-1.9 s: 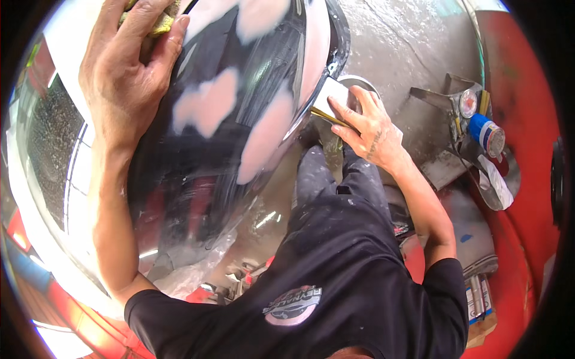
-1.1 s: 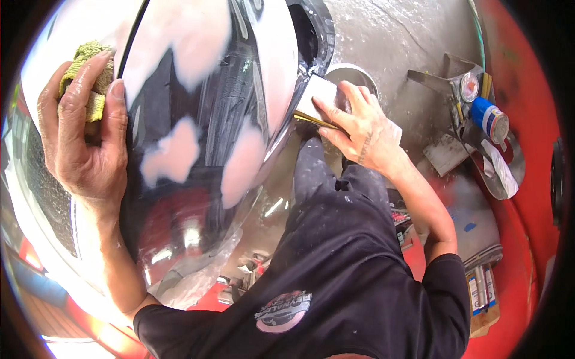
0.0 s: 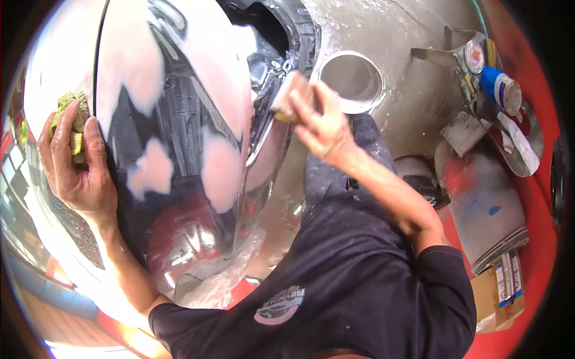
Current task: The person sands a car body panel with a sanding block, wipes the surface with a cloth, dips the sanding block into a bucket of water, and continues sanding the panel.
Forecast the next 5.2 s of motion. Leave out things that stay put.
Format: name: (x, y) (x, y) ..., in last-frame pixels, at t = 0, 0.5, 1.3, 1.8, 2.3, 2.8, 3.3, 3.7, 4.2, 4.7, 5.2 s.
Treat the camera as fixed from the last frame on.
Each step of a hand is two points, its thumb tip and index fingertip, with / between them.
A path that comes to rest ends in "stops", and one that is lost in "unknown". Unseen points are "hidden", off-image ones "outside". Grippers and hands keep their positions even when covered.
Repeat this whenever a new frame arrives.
wooden sanding block: (300, 101) (299, 97) (278, 136) (301, 89) (276, 135) (287, 107) (284, 122) (297, 88) (284, 118) (280, 126) (293, 109)
yellow cloth: (72, 122) (76, 111) (73, 115) (74, 103) (72, 103) (72, 107) (74, 103) (77, 106) (76, 103) (74, 99) (74, 94)
left hand: (87, 121)/(76, 101) (91, 107)/(82, 89) (88, 105)/(77, 88) (91, 93)/(80, 77) (90, 90)/(78, 75) (86, 89)/(73, 74) (88, 89)/(77, 73) (88, 95)/(78, 78) (88, 93)/(77, 76) (88, 88)/(77, 74) (92, 86)/(80, 71)
right hand: (299, 129)/(291, 96) (298, 124)/(294, 91) (277, 159)/(270, 132) (293, 109)/(295, 77) (271, 154)/(267, 133) (284, 130)/(282, 102) (281, 139)/(281, 113) (291, 113)/(292, 82) (286, 137)/(281, 113) (276, 146)/(274, 121) (285, 129)/(285, 102)

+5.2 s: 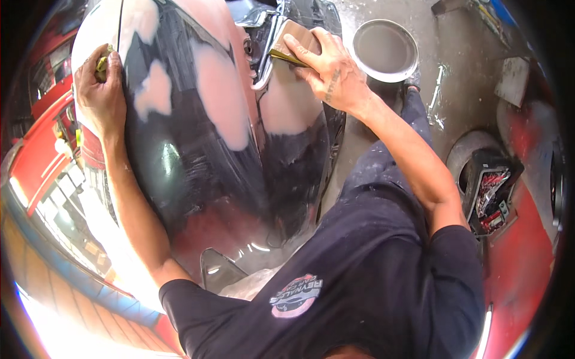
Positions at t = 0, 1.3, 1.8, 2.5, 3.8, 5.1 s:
wooden sanding block: (299, 47) (293, 66) (288, 78) (293, 72) (286, 75) (286, 81)
right hand: (302, 73)/(286, 40) (297, 94)/(277, 57) (293, 106)/(274, 71) (292, 104)/(277, 68) (297, 95)/(276, 61) (298, 98)/(274, 66)

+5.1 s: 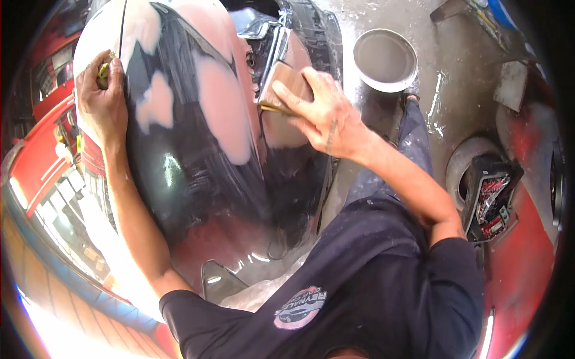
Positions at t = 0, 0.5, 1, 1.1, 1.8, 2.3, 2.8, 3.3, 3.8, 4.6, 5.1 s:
wooden sanding block: (289, 92) (301, 53) (289, 92) (296, 73) (301, 38) (299, 58) (296, 50) (305, 32) (302, 47) (293, 79) (296, 101)
right hand: (301, 109)/(278, 76) (305, 88)/(284, 55) (298, 111)/(278, 79) (303, 99)/(283, 66) (306, 64)/(289, 30) (309, 74)/(289, 43) (307, 72)/(288, 39) (310, 62)/(293, 32) (311, 72)/(290, 38) (298, 110)/(280, 76) (293, 122)/(285, 85)

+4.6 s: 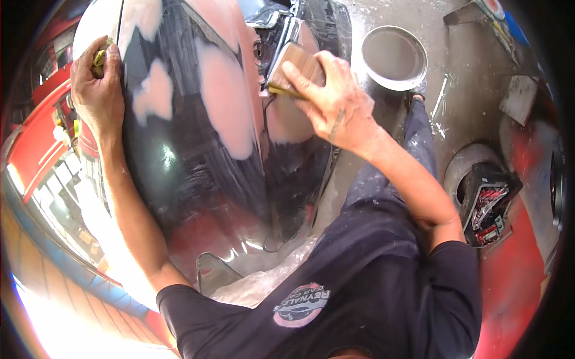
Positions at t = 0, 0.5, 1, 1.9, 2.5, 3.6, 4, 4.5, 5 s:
wooden sanding block: (299, 74) (300, 97) (299, 131) (452, 134) (477, 153) (337, 116) (313, 97) (297, 122) (307, 72)
yellow cloth: (101, 57) (103, 51) (103, 52) (228, 109) (305, 10) (134, 108) (137, 126) (126, 109) (126, 96)
left hand: (113, 45)/(105, 38) (116, 42)/(109, 34) (115, 42)/(108, 33) (241, 136)/(258, 107) (319, 31)/(318, 17) (151, 112)/(130, 85) (148, 126)/(131, 97) (139, 113)/(125, 79) (133, 102)/(121, 70)
right hand: (301, 106)/(285, 70) (296, 119)/(290, 80) (280, 127)/(282, 85) (448, 119)/(456, 96) (475, 139)/(483, 119) (326, 108)/(347, 77) (297, 83)/(324, 49) (282, 109)/(300, 75) (285, 76)/(295, 47)

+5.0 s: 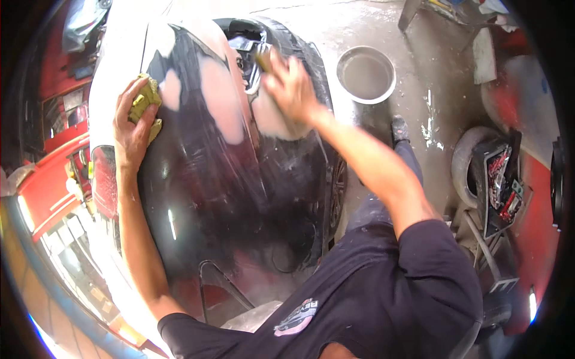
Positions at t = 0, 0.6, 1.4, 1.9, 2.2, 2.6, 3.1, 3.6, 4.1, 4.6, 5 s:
wooden sanding block: (280, 86) (273, 121) (273, 132) (280, 84) (275, 123) (285, 100) (274, 147) (285, 98) (274, 139) (284, 121) (289, 113)
yellow cloth: (145, 102) (139, 112) (137, 111) (144, 101) (137, 108) (144, 99) (135, 112) (145, 98) (140, 109) (142, 101) (145, 98)
right hand: (264, 92)/(267, 70) (266, 99)/(265, 82) (257, 119)/(267, 85) (263, 85)/(274, 61) (259, 119)/(265, 91) (268, 93)/(278, 70) (261, 131)/(271, 102) (268, 94)/(276, 72) (259, 119)/(270, 89) (267, 119)/(273, 93) (273, 107)/(282, 82)

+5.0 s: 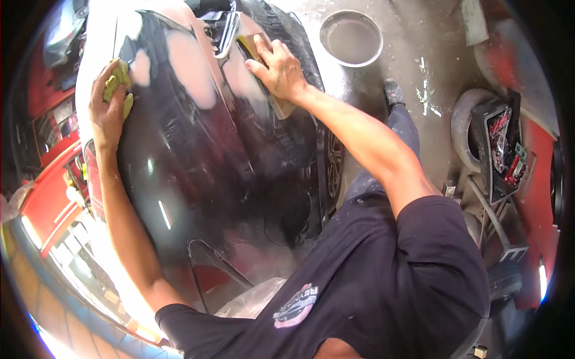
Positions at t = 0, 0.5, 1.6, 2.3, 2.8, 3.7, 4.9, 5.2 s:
wooden sanding block: (267, 75) (261, 117) (258, 103) (253, 101) (262, 51) (261, 111) (267, 69) (266, 62)
yellow cloth: (118, 83) (113, 94) (110, 94) (112, 93) (111, 94) (110, 94) (118, 83) (117, 83)
right hand: (249, 71)/(256, 45) (244, 101)/(251, 72) (239, 96)/(245, 62) (238, 93)/(241, 61) (242, 51)/(247, 26) (246, 105)/(248, 72) (245, 67)/(251, 41) (246, 64)/(247, 40)

